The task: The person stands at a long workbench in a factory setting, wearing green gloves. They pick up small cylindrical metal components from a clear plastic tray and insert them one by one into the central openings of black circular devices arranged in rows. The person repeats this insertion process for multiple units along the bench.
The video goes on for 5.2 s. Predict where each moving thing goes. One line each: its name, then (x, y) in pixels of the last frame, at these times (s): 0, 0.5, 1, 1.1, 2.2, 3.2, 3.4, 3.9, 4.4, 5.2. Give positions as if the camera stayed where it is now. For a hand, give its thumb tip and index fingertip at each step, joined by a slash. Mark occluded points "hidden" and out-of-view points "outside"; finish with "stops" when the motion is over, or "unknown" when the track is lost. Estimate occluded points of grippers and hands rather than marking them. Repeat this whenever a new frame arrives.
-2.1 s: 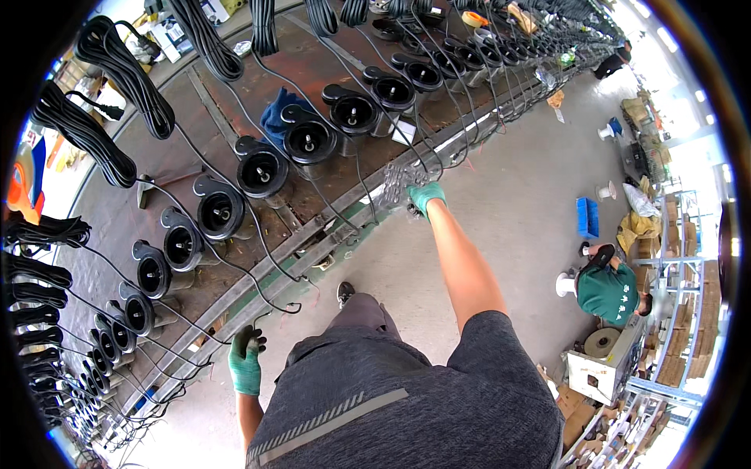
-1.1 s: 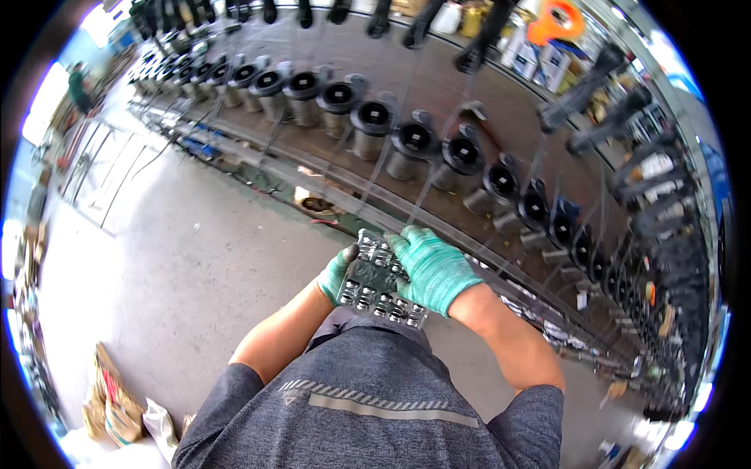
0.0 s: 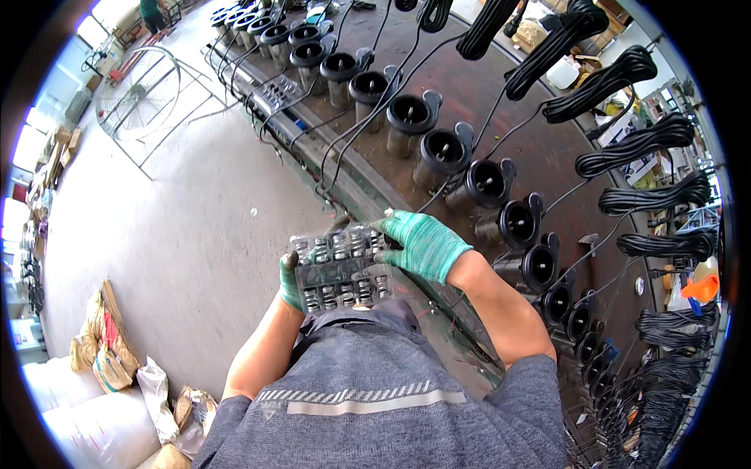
clear plastic parts tray: (341, 271) (327, 204) (297, 139) (299, 128) (325, 110) (351, 133) (347, 137) (350, 136) (365, 131) (368, 152)
small cylindrical metal component: (378, 240) (393, 150) (381, 94) (382, 98) (370, 87) stops
small cylindrical metal component: hidden hidden hidden hidden hidden (378, 130) (417, 122) (422, 129) (417, 123) (408, 113)
left hand: (289, 253)/(345, 222) (279, 172)/(339, 170) (259, 122)/(300, 123) (264, 109)/(304, 113) (300, 86)/(339, 99) (326, 105)/(368, 120) (322, 109)/(360, 126) (324, 109)/(361, 127) (338, 99)/(376, 120) (351, 113)/(384, 139)
right hand: (380, 255)/(375, 225) (390, 158)/(388, 149) (377, 88)/(378, 100) (380, 91)/(380, 104) (353, 96)/(365, 87) (371, 135)/(383, 124) (407, 120)/(417, 122) (422, 121)/(421, 127) (420, 131)/(420, 129) (379, 151)/(389, 132)

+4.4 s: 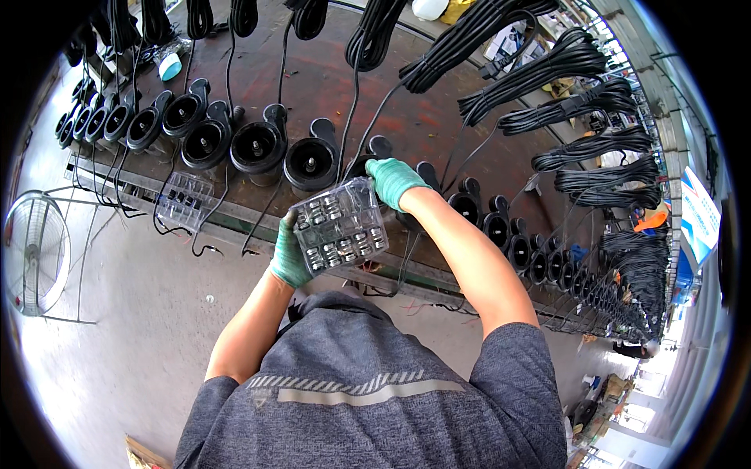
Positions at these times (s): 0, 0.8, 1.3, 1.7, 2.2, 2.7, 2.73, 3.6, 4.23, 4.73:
clear plastic parts tray: (339, 226) (360, 254) (374, 252) (379, 247) (391, 243) (386, 246) (385, 247) (428, 262) (433, 266) (441, 265)
small cylindrical metal component: hidden (363, 230) (443, 197) (420, 201) hidden hidden hidden (421, 207) stops
left hand: (290, 204)/(338, 202) (323, 222)/(362, 224) (338, 226)/(376, 229) (343, 221)/(380, 224) (354, 213)/(391, 221) (347, 218)/(385, 223) (349, 219)/(386, 224) (404, 243)/(422, 244) (416, 278)/(423, 254) (428, 270)/(436, 254)
right hand: (377, 181)/(374, 176) (368, 244)/(363, 213) (439, 196)/(437, 198) (420, 197)/(415, 204) (422, 202)/(419, 200) (422, 194)/(423, 185) (419, 198)/(420, 186) (462, 220)/(461, 221) (459, 206)/(459, 200) (452, 213)/(451, 207)

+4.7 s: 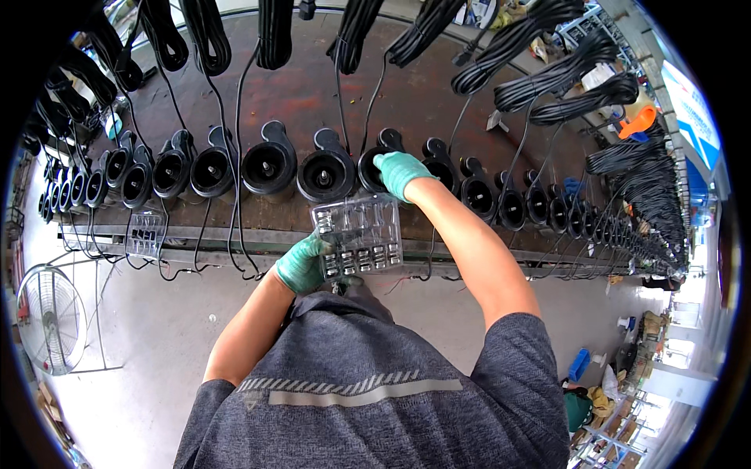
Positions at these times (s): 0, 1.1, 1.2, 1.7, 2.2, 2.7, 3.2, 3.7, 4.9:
clear plastic parts tray: (358, 234) (391, 243) (402, 246) (420, 243) (413, 236) (400, 221) (405, 212) (405, 214) (436, 219)
small cylindrical metal component: hidden (383, 219) (394, 222) (421, 218) (448, 181) (431, 179) (434, 181) stops
left hand: (332, 243)/(359, 223) (389, 240)/(403, 218) (399, 238)/(412, 221) (412, 235)/(419, 216) (391, 238)/(404, 221) (368, 230)/(389, 213) (374, 223)/(399, 209) (367, 220)/(398, 206) (408, 230)/(428, 207)
right hand: (383, 174)/(383, 168) (388, 233)/(384, 203) (398, 234)/(395, 207) (421, 232)/(424, 205) (443, 187)/(444, 183) (434, 178)/(432, 177) (430, 180)/(425, 178) (447, 237)/(437, 203) (474, 200)/(469, 202)

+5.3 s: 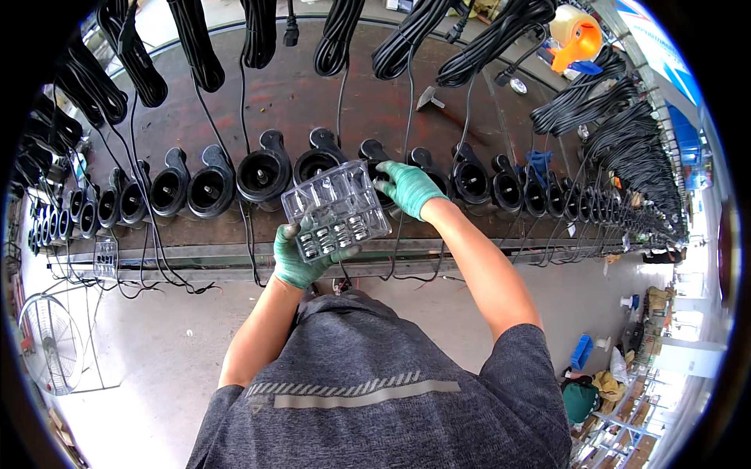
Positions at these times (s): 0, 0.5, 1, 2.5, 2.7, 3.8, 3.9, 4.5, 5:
clear plastic parts tray: (336, 211) (341, 218) (354, 223) (385, 230) (390, 231) (408, 216) (407, 217) (451, 223) (441, 223)
small cylindrical metal component: hidden hidden hidden hidden hidden hidden hidden (470, 241) (473, 179)
left hand: (293, 226)/(330, 198) (301, 233)/(342, 206) (318, 243)/(346, 211) (355, 254)/(374, 220) (359, 255)/(378, 219) (384, 237)/(400, 207) (383, 234)/(398, 208) (440, 236)/(445, 217) (426, 242)/(427, 222)
right hand: (380, 178)/(383, 172) (391, 187)/(385, 183) (395, 239)/(385, 208) (430, 189)/(426, 188) (425, 191)/(423, 195) (427, 185)/(425, 182) (441, 182)/(439, 175) (468, 252)/(459, 229) (468, 178)/(464, 184)

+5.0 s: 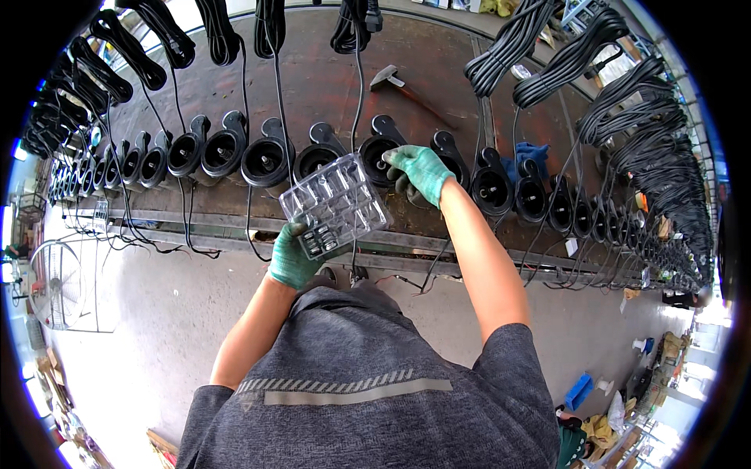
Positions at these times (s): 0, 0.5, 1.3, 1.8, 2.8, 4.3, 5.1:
clear plastic parts tray: (336, 205) (344, 190) (366, 198) (416, 213) (412, 214) (462, 226) (477, 226)
small cylindrical metal component: hidden hidden hidden (419, 237) (441, 170) (439, 176) (439, 176)
small cylindrical metal component: hidden hidden hidden hidden hidden (577, 226) (547, 212)
left hand: (302, 223)/(327, 204) (312, 204)/(341, 187) (342, 200)/(360, 192) (391, 219)/(400, 206) (377, 218)/(394, 209) (427, 234)/(433, 222) (442, 230)/(453, 222)
right hand: (388, 156)/(388, 164) (393, 162)/(394, 156) (379, 240)/(372, 204) (423, 249)/(414, 224) (441, 174)/(440, 169) (497, 189)/(494, 194) (484, 189)/(483, 185)

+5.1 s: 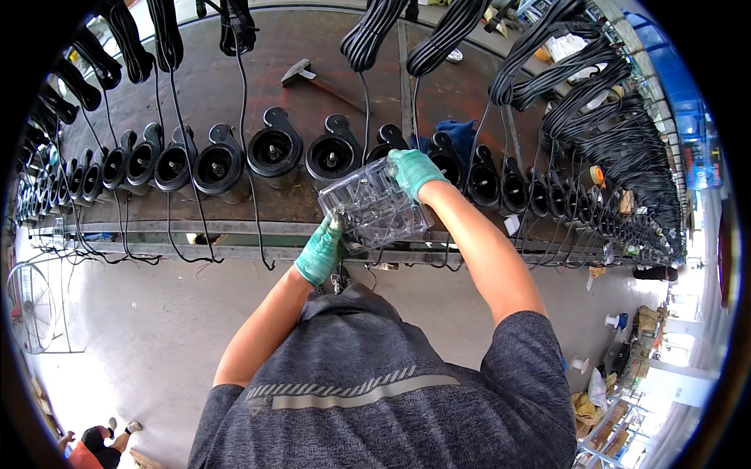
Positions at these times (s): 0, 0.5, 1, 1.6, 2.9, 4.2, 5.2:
clear plastic parts tray: (373, 205) (317, 222) (303, 218) (298, 221) hidden hidden hidden
small cylindrical metal component: (374, 162) (316, 154) (316, 154) hidden hidden hidden hidden
left hand: (336, 214)/(355, 205) (289, 238)/(301, 231) (297, 229)/(276, 229) (336, 262)/(334, 259) (559, 241)/(553, 241) (605, 266)/(602, 265) (595, 263)/(594, 263)
right hand: (392, 168)/(392, 165) (421, 185)/(427, 175) (462, 340)/(460, 342) (477, 347)/(473, 347) (592, 268)/(589, 271) (612, 269)/(606, 265) (601, 264)/(599, 263)

